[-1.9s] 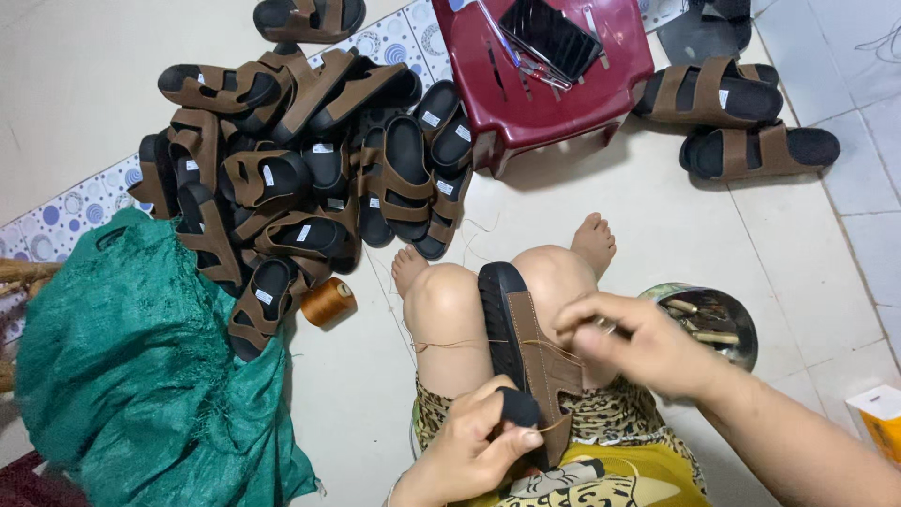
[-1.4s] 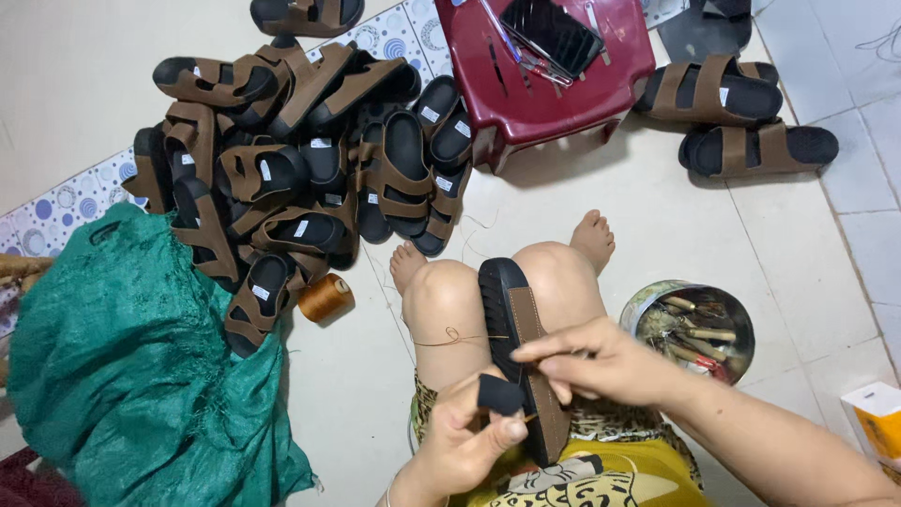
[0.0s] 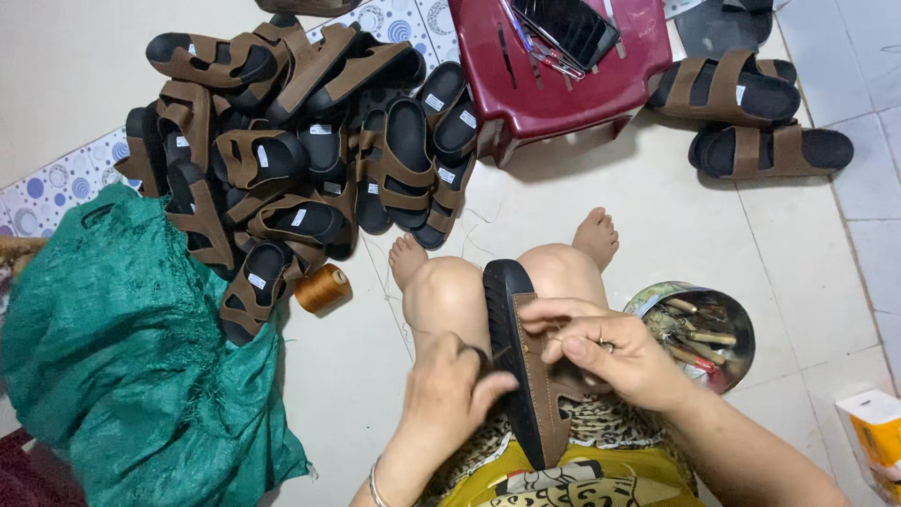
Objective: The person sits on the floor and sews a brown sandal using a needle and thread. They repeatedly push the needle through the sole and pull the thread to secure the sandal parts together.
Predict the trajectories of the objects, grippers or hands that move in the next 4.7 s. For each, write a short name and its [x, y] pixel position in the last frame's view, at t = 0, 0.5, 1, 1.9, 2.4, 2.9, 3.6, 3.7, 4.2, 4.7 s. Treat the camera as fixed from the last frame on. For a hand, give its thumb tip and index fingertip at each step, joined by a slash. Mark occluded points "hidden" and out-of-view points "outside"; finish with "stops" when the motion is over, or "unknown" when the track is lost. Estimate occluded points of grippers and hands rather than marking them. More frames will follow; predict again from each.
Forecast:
sewing awl needle: [598, 342] [673, 283] [565, 347] [523, 340] [533, 337] [621, 325] [534, 323] [532, 325] [738, 246] [582, 367]
strand of brown thread: [524, 352] [503, 360] [499, 356] [499, 356] [500, 351] [555, 334] [451, 366] [451, 367] [553, 335] [483, 305]
left hand: [514, 379]/[468, 377] [434, 427]/[453, 412] [519, 384]/[484, 290] [515, 376]/[483, 288] [489, 352]/[501, 348] [542, 378]/[484, 325] [546, 377]/[508, 369] [544, 384]/[507, 370] [486, 368]/[497, 387] [418, 212]/[434, 196]
right hand: [566, 346]/[544, 362] [664, 229]/[658, 202] [576, 368]/[539, 342] [528, 348]/[541, 334] [547, 347]/[538, 315] [611, 335]/[586, 311] [571, 332]/[553, 313] [543, 328]/[554, 318] [723, 244]/[713, 211] [565, 369]/[553, 387]

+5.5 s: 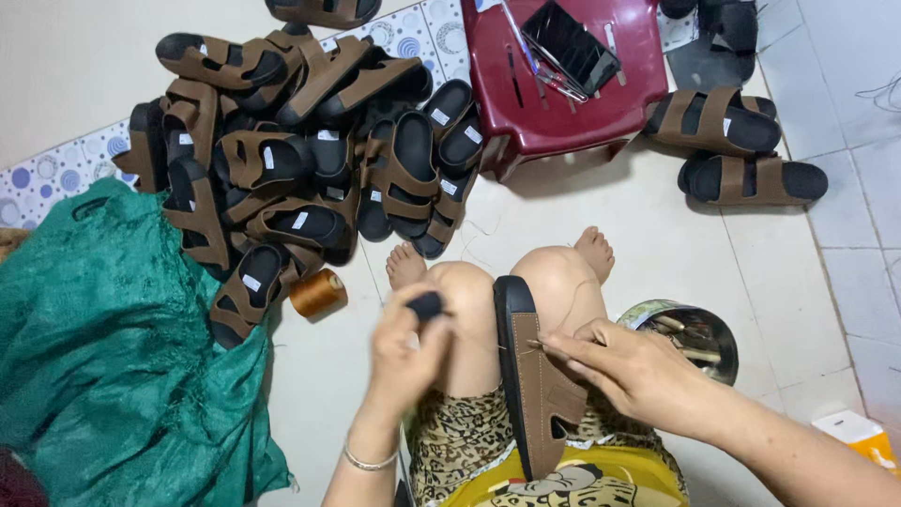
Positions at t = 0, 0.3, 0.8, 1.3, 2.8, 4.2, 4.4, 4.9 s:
sewing awl needle: [560, 348] [550, 350] [560, 343] [549, 338] [563, 351] [593, 293] [664, 259] [559, 341]
strand of brown thread: [490, 342] [570, 306] [570, 306] [513, 349] [467, 330] [469, 305] [467, 325] [577, 296]
left hand: [447, 319]/[445, 303] [517, 389]/[494, 301] [520, 378]/[497, 318] [496, 361]/[487, 369] [558, 382]/[544, 375] [389, 215]/[411, 216] [325, 253]/[338, 263] [512, 360]/[485, 278]
right hand: [577, 369]/[545, 340] [567, 371]/[536, 346] [556, 371]/[530, 336] [550, 350]/[541, 314] [562, 351]/[535, 350] [561, 281]/[572, 330] [639, 260]/[637, 224] [573, 361]/[536, 337]

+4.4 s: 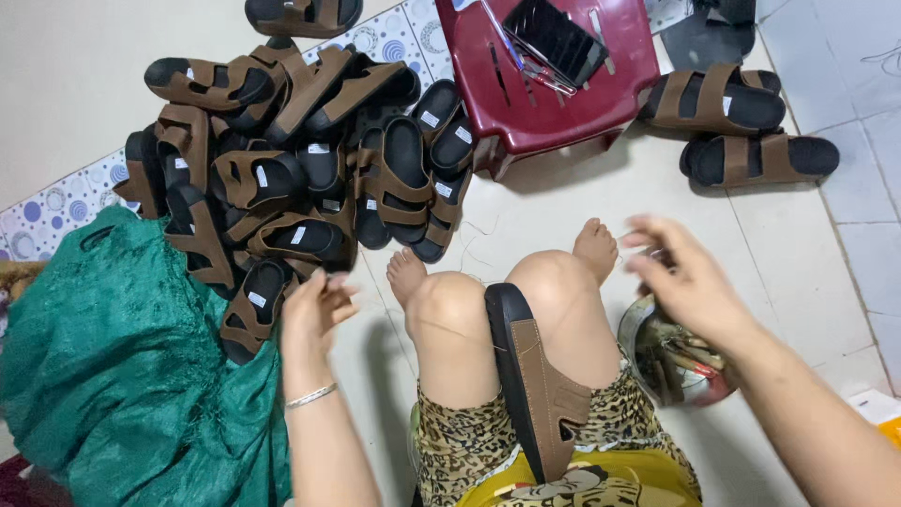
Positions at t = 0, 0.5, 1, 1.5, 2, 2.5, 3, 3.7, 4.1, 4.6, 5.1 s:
sewing awl needle: [659, 259] [554, 350] [530, 348] [540, 341] [627, 319] [611, 328] [563, 324] [565, 337] [576, 352] [591, 370] [584, 292]
strand of brown thread: [465, 335] [571, 303] [571, 303] [506, 364] [553, 336] [532, 347] [465, 336] [470, 338] [539, 329] [536, 358] [470, 306]
left hand: [321, 271]/[334, 279] [505, 374]/[474, 292] [516, 376]/[491, 301] [466, 395]/[486, 381] [468, 349]/[464, 330] [533, 403]/[503, 426] [542, 359]/[534, 387] [525, 388]/[541, 373] [478, 347]/[476, 322] [463, 316]/[488, 309] [403, 209]/[426, 209]
right hand: [633, 261]/[629, 224] [570, 370]/[531, 347] [547, 362]/[530, 340] [549, 353]/[527, 316] [646, 326]/[600, 296] [573, 341]/[570, 346] [534, 331]/[565, 338] [541, 355]/[523, 357] [599, 252]/[610, 252] [573, 380]/[563, 368] [558, 284]/[565, 335]

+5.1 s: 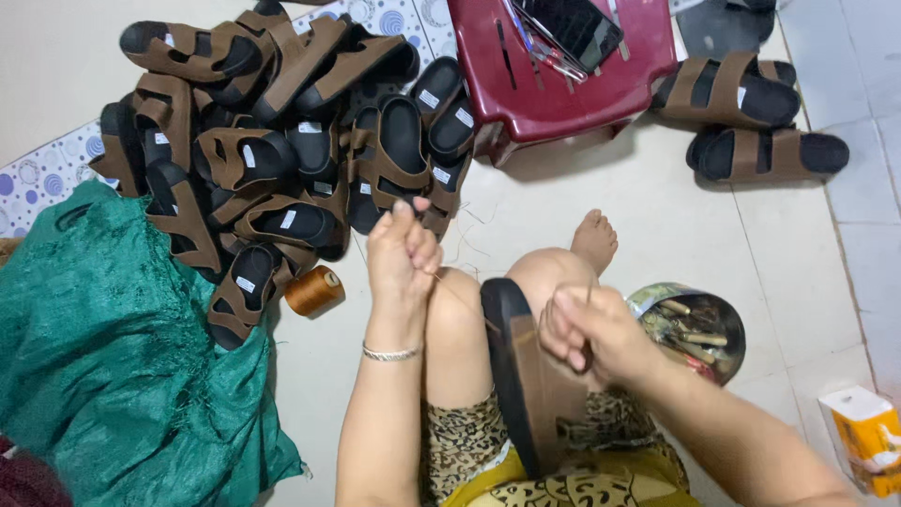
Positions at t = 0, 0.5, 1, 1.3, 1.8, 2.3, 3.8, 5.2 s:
sewing awl needle: [588, 303] [598, 330] [560, 344] [539, 339] [540, 344] [622, 320] [591, 355] [549, 343]
strand of brown thread: [467, 310] [470, 341] [468, 257] [468, 257] [508, 364] [545, 337] [534, 351] [558, 289]
left hand: [400, 202]/[424, 203] [397, 297]/[379, 274] [515, 380]/[499, 303] [517, 376]/[498, 299] [492, 395]/[500, 372] [477, 348]/[468, 366] [474, 329]/[502, 320] [512, 377]/[488, 347]
right hand: [562, 294]/[566, 346] [591, 363]/[546, 322] [573, 366]/[532, 343] [566, 371]/[532, 340] [546, 360]/[526, 321] [639, 327]/[592, 272] [561, 364]/[539, 308] [568, 364]/[524, 340]

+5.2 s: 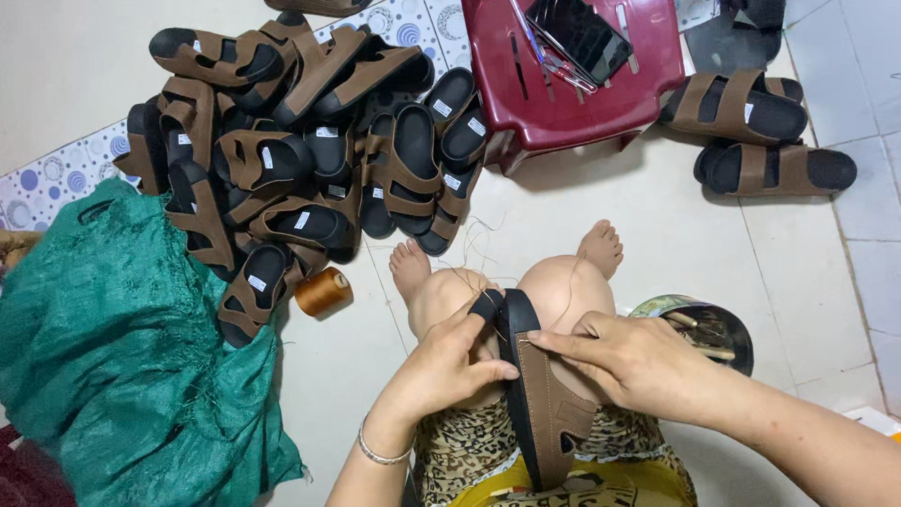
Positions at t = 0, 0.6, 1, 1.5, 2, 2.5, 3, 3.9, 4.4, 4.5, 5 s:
sewing awl needle: [556, 342] [537, 336] [540, 330] [546, 330] [536, 330] [625, 321] [591, 354] [573, 377] [608, 289] [599, 295] [561, 323]
strand of brown thread: [566, 289] [566, 289] [476, 338] [518, 352] [521, 335] [464, 340] [467, 342] [523, 327] [483, 294] [473, 292] [476, 251]
left hand: [519, 374]/[495, 344] [523, 368]/[494, 331] [432, 323]/[428, 333] [509, 366]/[496, 370] [513, 347]/[498, 355] [554, 394]/[543, 414] [562, 385]/[546, 386] [449, 261]/[445, 282] [409, 195]/[431, 198] [403, 206]/[410, 218] [445, 294]/[436, 284]
right hand: [574, 364]/[531, 339] [550, 359]/[534, 331] [550, 340]/[538, 308] [550, 345]/[541, 307] [554, 348]/[538, 312] [594, 328]/[569, 325] [574, 334]/[556, 346] [572, 370]/[567, 362] [573, 277]/[586, 324] [608, 264]/[593, 295] [582, 346]/[542, 318]

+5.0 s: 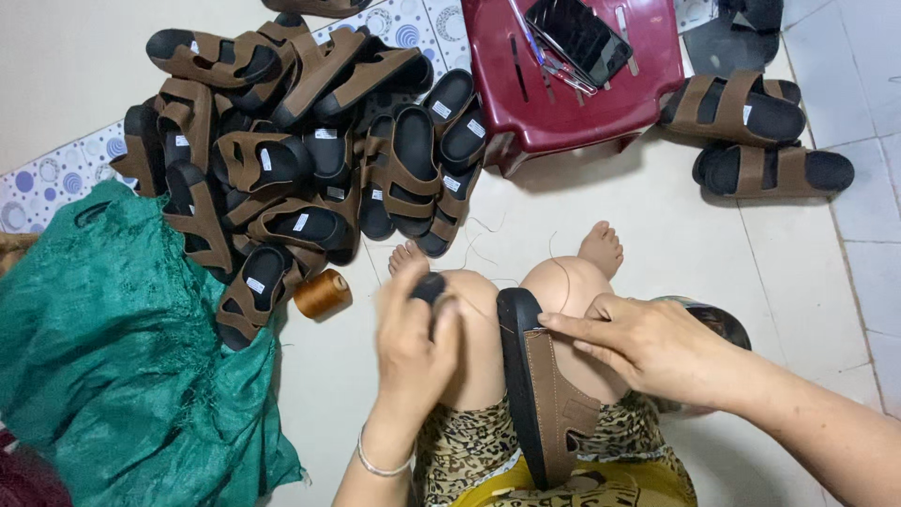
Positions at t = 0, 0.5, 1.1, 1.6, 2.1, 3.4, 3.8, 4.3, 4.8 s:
brown sandal with black sole: [542, 387] [542, 386] [540, 386] [545, 386] [542, 390] [561, 398] [549, 396] [550, 392] [552, 381]
sewing awl needle: [563, 328] [545, 328] [533, 320] [532, 326] [537, 327] [599, 356] [596, 349] [592, 341] [593, 338]
strand of brown thread: [560, 282] [560, 282] [560, 282] [445, 322] [513, 346] [470, 337] [539, 327] [546, 335] [494, 271]
left hand: [447, 300]/[439, 290] [530, 366]/[490, 348] [544, 357]/[508, 321] [340, 321]/[324, 335] [494, 366]/[507, 357] [576, 389]/[546, 396] [469, 319]/[471, 292] [498, 308]/[508, 334] [425, 203]/[446, 197]
right hand: [584, 351]/[545, 323] [580, 344]/[541, 327] [549, 331]/[544, 315] [559, 330]/[559, 316] [550, 335]/[557, 317] [563, 333]/[564, 360] [575, 313]/[572, 321] [561, 340]/[540, 290] [553, 331]/[545, 364]

